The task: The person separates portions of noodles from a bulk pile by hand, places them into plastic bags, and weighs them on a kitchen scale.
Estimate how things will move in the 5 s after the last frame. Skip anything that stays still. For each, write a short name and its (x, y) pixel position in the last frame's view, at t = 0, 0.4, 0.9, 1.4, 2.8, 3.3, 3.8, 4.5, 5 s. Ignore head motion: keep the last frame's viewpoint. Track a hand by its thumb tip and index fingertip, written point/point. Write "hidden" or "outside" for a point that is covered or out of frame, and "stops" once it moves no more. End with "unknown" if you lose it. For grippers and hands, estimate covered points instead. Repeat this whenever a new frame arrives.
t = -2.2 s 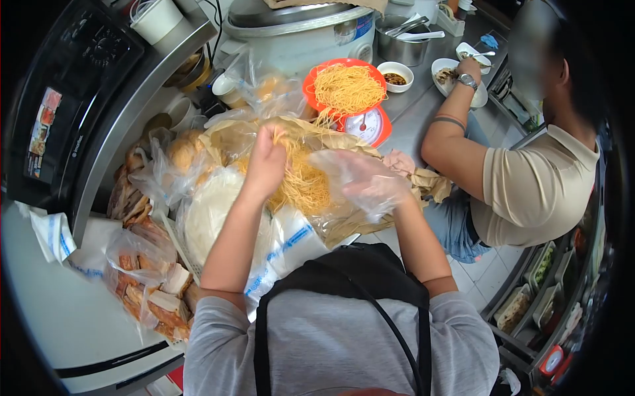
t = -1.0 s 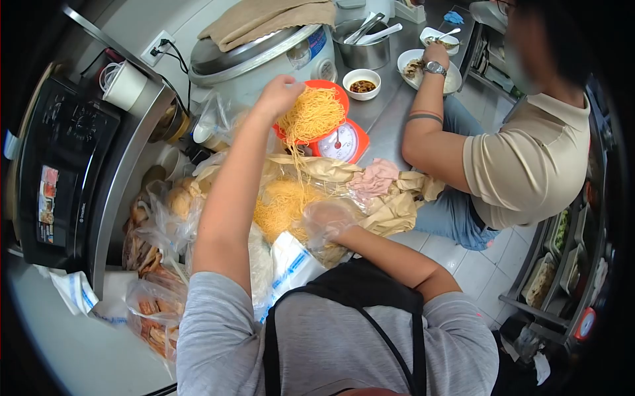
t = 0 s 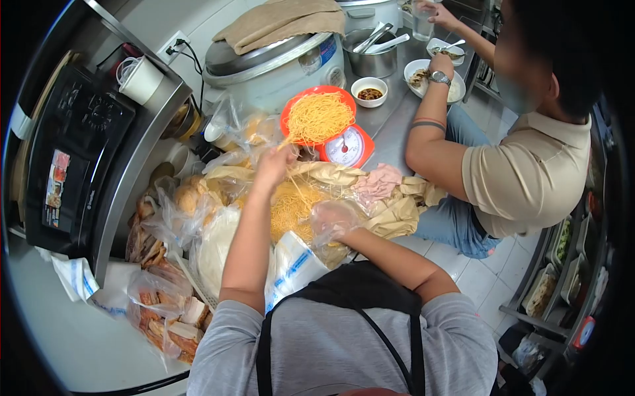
portion of yellow noodles: (319, 117) (319, 117) (319, 117) (304, 118) (318, 125) (336, 86) (294, 166) (307, 225) (295, 219)
clear plastic bag: (333, 221) (333, 222) (322, 214) (330, 126) (317, 119) (322, 94) (286, 160) (300, 209) (286, 212)
left hand: (290, 146)/(293, 153) (304, 77)/(298, 85) (307, 155)/(289, 150) (285, 98)/(289, 107) (295, 108)/(295, 112) (292, 106)/(295, 114) (274, 166)/(271, 164) (287, 213)/(293, 220) (281, 223)/(282, 231)
right hand: (318, 225)/(319, 219) (317, 224)/(318, 219) (293, 231)/(293, 179) (306, 135)/(307, 116) (303, 125)/(301, 117) (333, 85)/(336, 72) (295, 151)/(276, 155) (296, 225)/(301, 216) (273, 197)/(271, 191)

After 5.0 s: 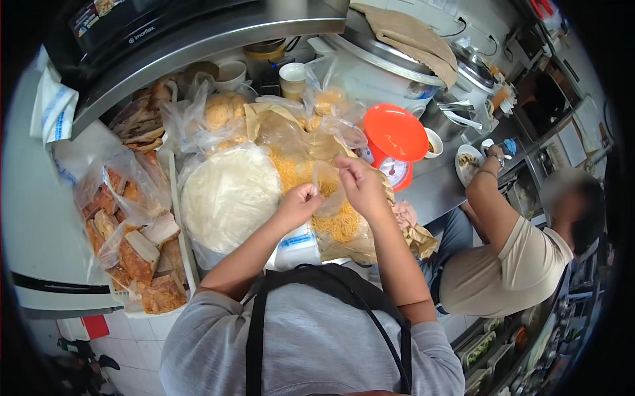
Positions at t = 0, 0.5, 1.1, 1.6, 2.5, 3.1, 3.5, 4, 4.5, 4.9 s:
portion of yellow noodles: (328, 201) (320, 194) (332, 130) (339, 90) (344, 111) stops
clear plastic bag: (328, 190) (321, 189) (318, 192) (332, 77) (339, 101) stops
white and blue pack of plastic bags: (297, 245) (297, 245) (297, 245) (297, 245) (297, 245) (298, 242) (304, 203) (245, 171) (219, 176) (219, 176)
bulk noodle pile in plastic and paper wrapping: (317, 193) (317, 193) (317, 193) (317, 193) (317, 193) (317, 193) (317, 193) (317, 193) (327, 174) (324, 172)
left hand: (322, 197)/(316, 205) (296, 164)/(296, 167) (328, 205)/(331, 186) (340, 73)/(339, 66) (284, 177)/(282, 174) (262, 246)/(252, 242) (291, 214)/(293, 206) (228, 177)/(227, 170) (274, 161)/(271, 153) (289, 198)/(284, 195)
right hand: (342, 172)/(341, 165) (372, 163)/(372, 162) (318, 212)/(314, 191) (402, 226)/(408, 212) (317, 240)/(315, 213) (301, 223)/(302, 212) (315, 191)/(318, 183) (325, 195)/(331, 185) (289, 213)/(295, 205) (288, 195)/(286, 191)

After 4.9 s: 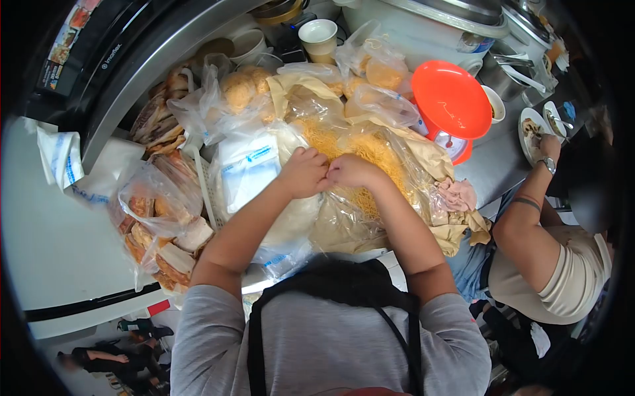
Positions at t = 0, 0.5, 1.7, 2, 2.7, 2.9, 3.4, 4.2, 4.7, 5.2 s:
white and blue pack of plastic bags: (249, 168) (216, 139) (249, 179) (249, 179) (249, 179) (249, 179) (249, 179) (249, 179) (247, 178) (240, 176)
pink cloth: (455, 195) (455, 195) (455, 195) (456, 198) (430, 205) (451, 199) (455, 213) (453, 199) stops
bagged stack of round white wrappers: (268, 193) (237, 200) (259, 192) (263, 194) stops
bulk noodle pile in plastic and paper wrapping: (362, 163) (365, 168) (368, 178) (369, 183) (369, 183) (379, 199) (366, 190) (371, 166) stops
left hand: (329, 183)/(323, 179) (247, 181)/(241, 180) (326, 178)/(323, 177) (324, 173)/(321, 174) (414, 195)/(419, 184) (396, 179)/(394, 170) (355, 147)/(349, 138) (262, 186)/(258, 184) (253, 186)/(253, 189) (250, 182)/(251, 185)
right hand: (328, 179)/(327, 173) (295, 164)/(296, 135) (357, 212)/(355, 201) (441, 205)/(450, 191) (442, 198)/(442, 203) (462, 199)/(459, 204) (402, 227)/(417, 202) (434, 199)/(444, 193) (266, 178)/(273, 178) (259, 178)/(264, 181)

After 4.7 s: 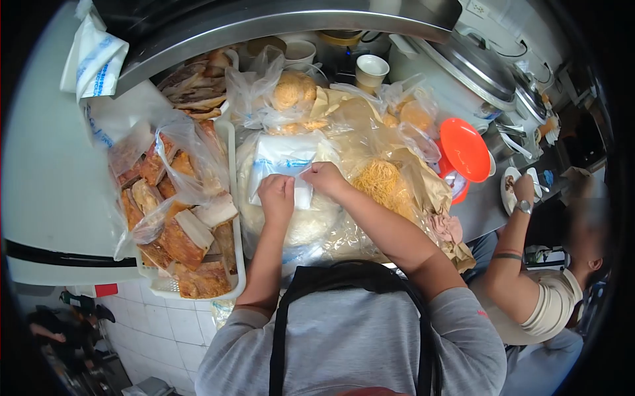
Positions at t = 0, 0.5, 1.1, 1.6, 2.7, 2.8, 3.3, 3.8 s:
white and blue pack of plastic bags: (284, 170) (285, 165) (287, 166) (298, 163) (285, 172) stops
clear plastic bag: hidden hidden (291, 154) (278, 144) (384, 229) (389, 225) (403, 224) (428, 222)
left hand: (290, 179)/(288, 182) (289, 174)/(287, 178) (295, 172)/(296, 172) (254, 144)/(259, 143) (404, 200)/(400, 201) (406, 196)/(402, 195) (406, 210)/(403, 211) (426, 233)/(424, 221)
right hand: (300, 175)/(304, 179) (299, 173)/(303, 177) (306, 182)/(316, 183) (295, 201)/(290, 179) (407, 222)/(404, 216) (409, 221)/(408, 224) (405, 220)/(410, 231) (437, 217)/(440, 230)

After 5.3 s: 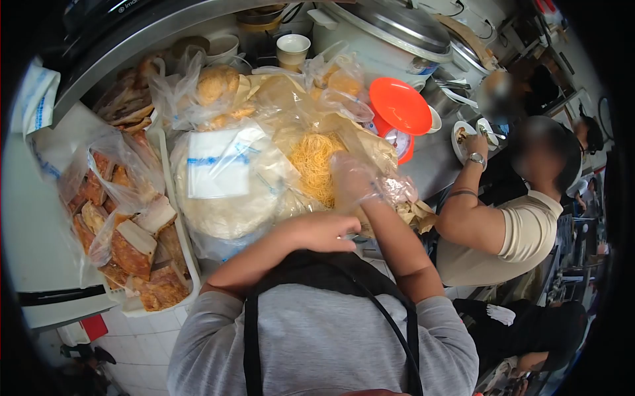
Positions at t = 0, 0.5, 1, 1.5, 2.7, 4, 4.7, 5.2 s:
clear plastic bag: (357, 180) (397, 151) (367, 158) (431, 88) (400, 124) outside (488, 47) (474, 68)
large bunch of yellow noodles: hidden (341, 137) (329, 130) (352, 94) (323, 127) (401, 25) (472, 25) (412, 90)
bulk noodle pile in plastic and paper wrapping: (319, 168) (332, 181) stops
left hand: (351, 247)/(354, 229) (324, 158)/(322, 135) (338, 113)/(338, 103) (315, 123)/(320, 109) (331, 95)/(335, 94) (360, 136)/(350, 99) (313, 182)/(310, 168) (314, 182)/(311, 173)
right hand: (338, 166)/(342, 162) (373, 116)/(367, 110) (339, 129)/(337, 116) (410, 44)/(404, 32) (361, 112)/(356, 94) unknown

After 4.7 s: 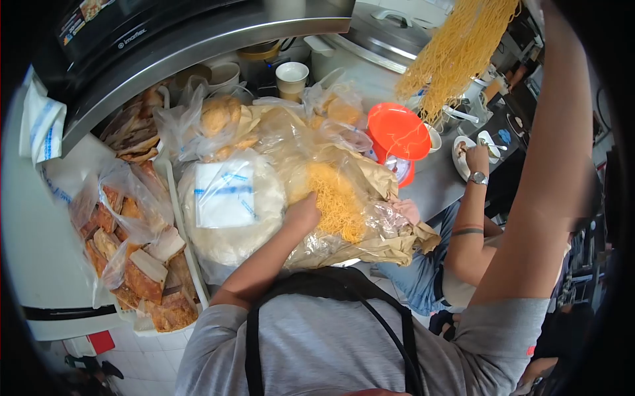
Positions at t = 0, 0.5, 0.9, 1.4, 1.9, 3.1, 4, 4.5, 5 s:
clear plastic bag: (480, 70) (468, 89) (437, 121) (448, 121) (369, 200) (353, 179) (466, 57) hidden hidden
large bunch of yellow noodles: (461, 49) (410, 116) (402, 132) stops
thin bunch of yellow noodles: hidden hidden hidden hidden (340, 168) (312, 155) (397, 86) hidden hidden
left hand: (315, 211)/(312, 197) (317, 211)/(313, 202) (319, 211)/(314, 202) (318, 208)/(314, 198) (342, 167)/(343, 165) (311, 156)/(312, 156) (328, 184)/(322, 152) unknown

